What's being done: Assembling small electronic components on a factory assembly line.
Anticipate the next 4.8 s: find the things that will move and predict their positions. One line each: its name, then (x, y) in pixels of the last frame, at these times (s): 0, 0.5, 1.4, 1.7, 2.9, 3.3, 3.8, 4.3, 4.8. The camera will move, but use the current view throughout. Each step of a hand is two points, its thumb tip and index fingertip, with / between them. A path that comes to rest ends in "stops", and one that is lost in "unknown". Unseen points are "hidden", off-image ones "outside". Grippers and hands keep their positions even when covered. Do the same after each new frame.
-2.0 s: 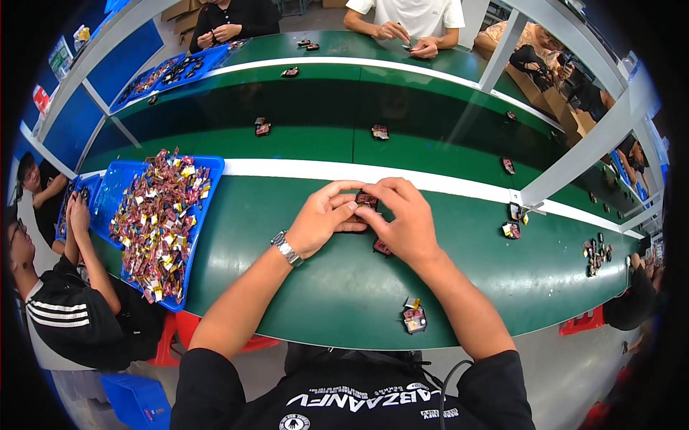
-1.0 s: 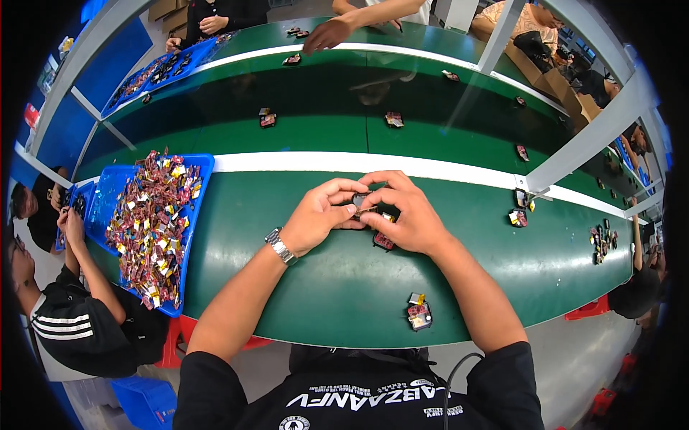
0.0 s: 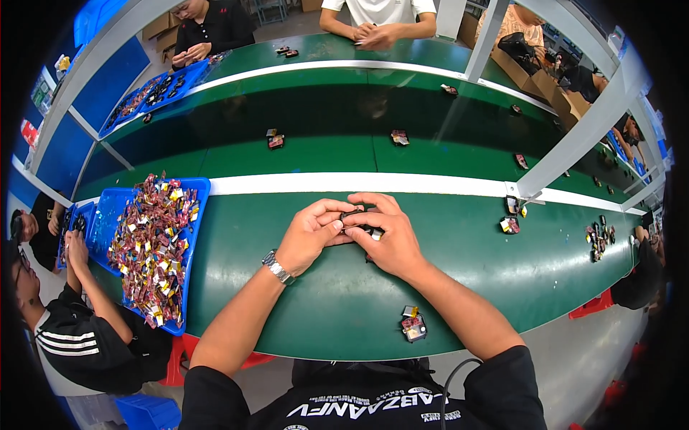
small black housing with circuit board and battery: (351, 220) (354, 222) (349, 219) (353, 224) (387, 148) stops
small black housing with circuit board and battery: (276, 140) (276, 140) (276, 140) (276, 140) (328, 136) (321, 238) (341, 230) stops
left hand: (343, 221)/(350, 210) (342, 222)/(348, 209) (345, 217)/(353, 205) (346, 218)/(352, 209) (335, 202)/(342, 198) (328, 201)/(349, 206) (344, 217)/(354, 206) (343, 219)/(353, 204) (346, 224)/(356, 205)
right hand: (351, 232)/(348, 222) (353, 232)/(349, 221) (355, 220)/(355, 212) (359, 218)/(360, 208) (330, 140)/(345, 123) (361, 235)/(343, 193) (357, 233)/(359, 223) (358, 234)/(359, 227) (356, 233)/(357, 228)

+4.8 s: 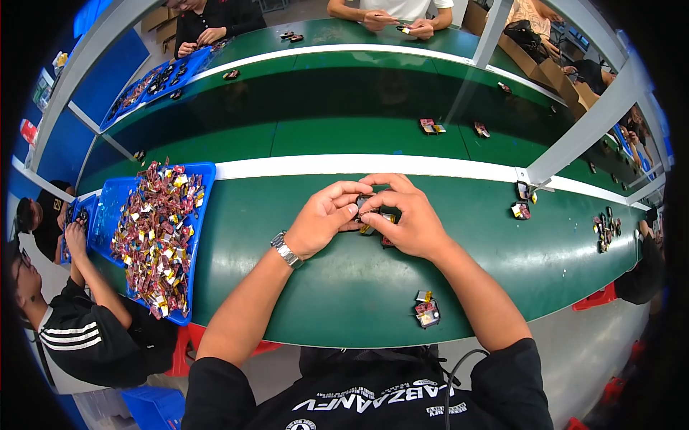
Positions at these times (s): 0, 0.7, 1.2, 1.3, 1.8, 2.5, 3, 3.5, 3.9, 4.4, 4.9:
left hand: (357, 207)/(367, 188) (353, 205)/(356, 200) (354, 205)/(359, 185) (351, 203)/(358, 185) (345, 203)/(351, 191) (349, 204)/(356, 186) (350, 202)/(353, 188) (348, 204)/(349, 188) (343, 203)/(342, 187) (346, 206)/(350, 185) (350, 202)/(354, 185)
right hand: (368, 216)/(369, 211) (367, 214)/(365, 206) (366, 217)/(366, 207) (365, 217)/(366, 206) (362, 221)/(362, 209) (363, 214)/(363, 204) (362, 214)/(359, 201) stops

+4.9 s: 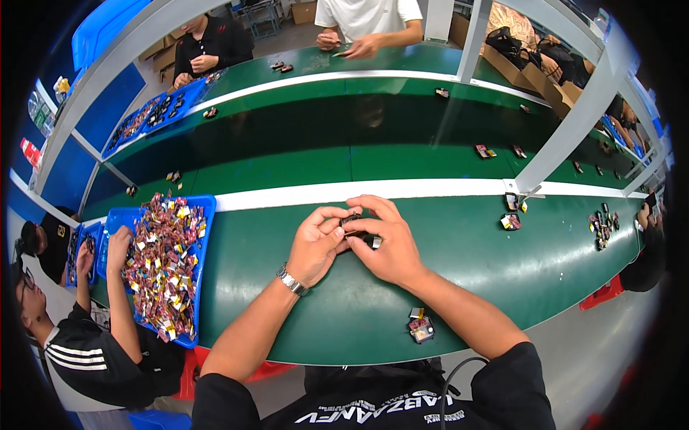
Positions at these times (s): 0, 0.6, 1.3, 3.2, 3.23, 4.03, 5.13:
small black housing with circuit board and battery: (351, 226) (353, 225) (353, 224) (470, 162) stops
small black housing with circuit board and battery: (173, 176) (173, 176) (173, 176) (331, 217) (331, 217) (341, 215) (347, 219)
right hand: (356, 239)/(350, 230) (359, 231)/(357, 221) (355, 230)/(354, 218) (355, 223)/(349, 208) (355, 223)/(349, 208) (352, 222)/(349, 218) (349, 230)/(346, 221)

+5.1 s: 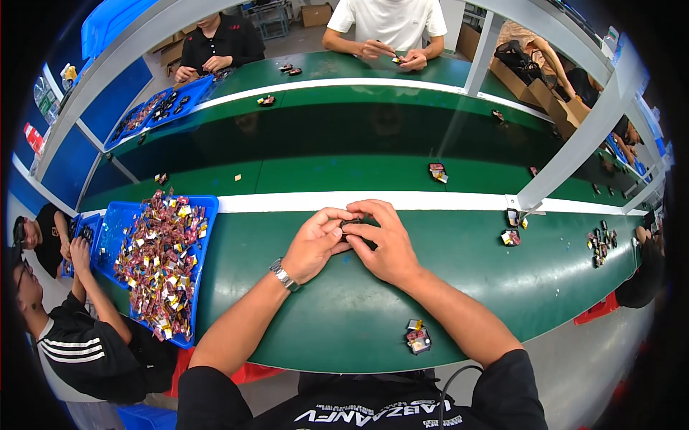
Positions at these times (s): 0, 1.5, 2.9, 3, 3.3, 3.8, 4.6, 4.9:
small black housing with circuit board and battery: (351, 228) (349, 228) (405, 158) stops
small black housing with circuit board and battery: (376, 265) (376, 265) (376, 265) (377, 262) (360, 246) (348, 228) (351, 234) (347, 236)
left hand: (342, 229)/(350, 216) (343, 226)/(350, 215) (344, 223)/(352, 209) (344, 225)/(352, 212) (337, 226)/(347, 219) (333, 223)/(340, 206) (336, 238)/(345, 216) (335, 234)/(342, 214)
right hand: (352, 238)/(349, 229) (357, 232)/(356, 225) (382, 257)/(399, 235) (379, 273)/(394, 246) (358, 258)/(354, 226) (360, 238)/(352, 222) (350, 235)/(354, 225) (353, 239)/(347, 229)

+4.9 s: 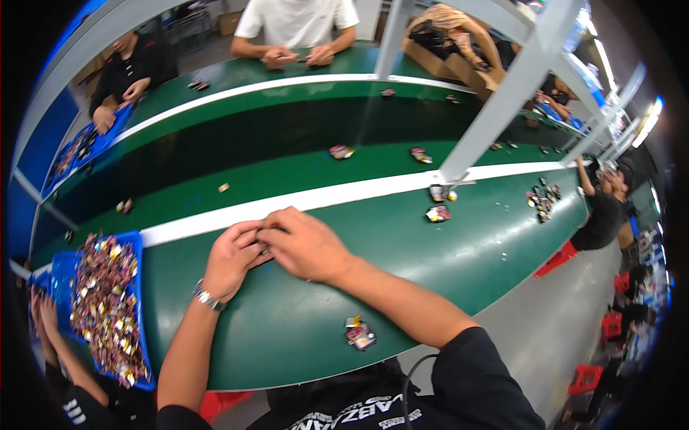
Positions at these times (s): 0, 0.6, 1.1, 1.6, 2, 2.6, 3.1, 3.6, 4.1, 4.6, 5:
right hand: (276, 247)/(267, 238) (279, 246)/(277, 241) (278, 255)/(278, 251) (279, 249)/(278, 241) (276, 250)/(275, 244) (277, 255)/(274, 248) (276, 249)/(271, 241) (272, 252)/(265, 240) (277, 249)/(271, 240) (271, 248)/(265, 236) (276, 243)/(271, 234)

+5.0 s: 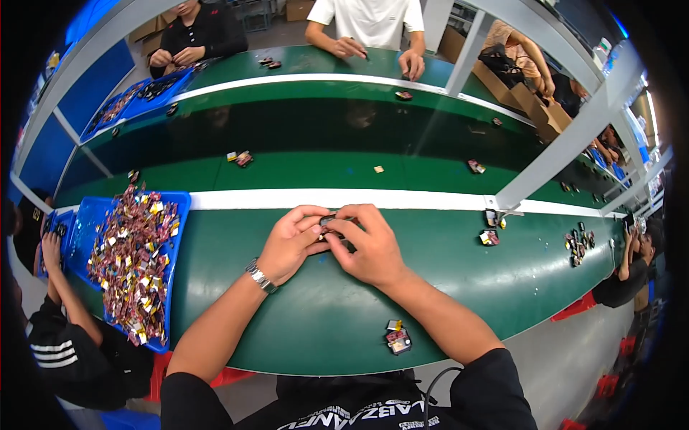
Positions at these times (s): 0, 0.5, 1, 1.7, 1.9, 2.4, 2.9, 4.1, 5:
small black housing with circuit board and battery: (328, 226) (328, 230) (327, 225) (347, 180) (356, 167) (378, 164) stops
small black housing with circuit board and battery: (242, 159) (242, 159) (242, 159) (242, 159) (242, 159) (247, 163) (306, 173) (319, 204) (314, 209)
left hand: (319, 226)/(326, 213) (320, 229)/(326, 217) (319, 222)/(325, 209) (310, 212)/(311, 197) (309, 220)/(315, 211) outside (287, 163)/(291, 167) (317, 221)/(324, 199) (317, 224)/(326, 203)
right hand: (335, 236)/(333, 227) (335, 233)/(333, 228) (327, 240)/(327, 221) (341, 187)/(343, 170) (350, 173)/(354, 160) (279, 166)/(295, 140) (310, 189)/(316, 160) (331, 221)/(330, 210) (333, 226)/(331, 220)

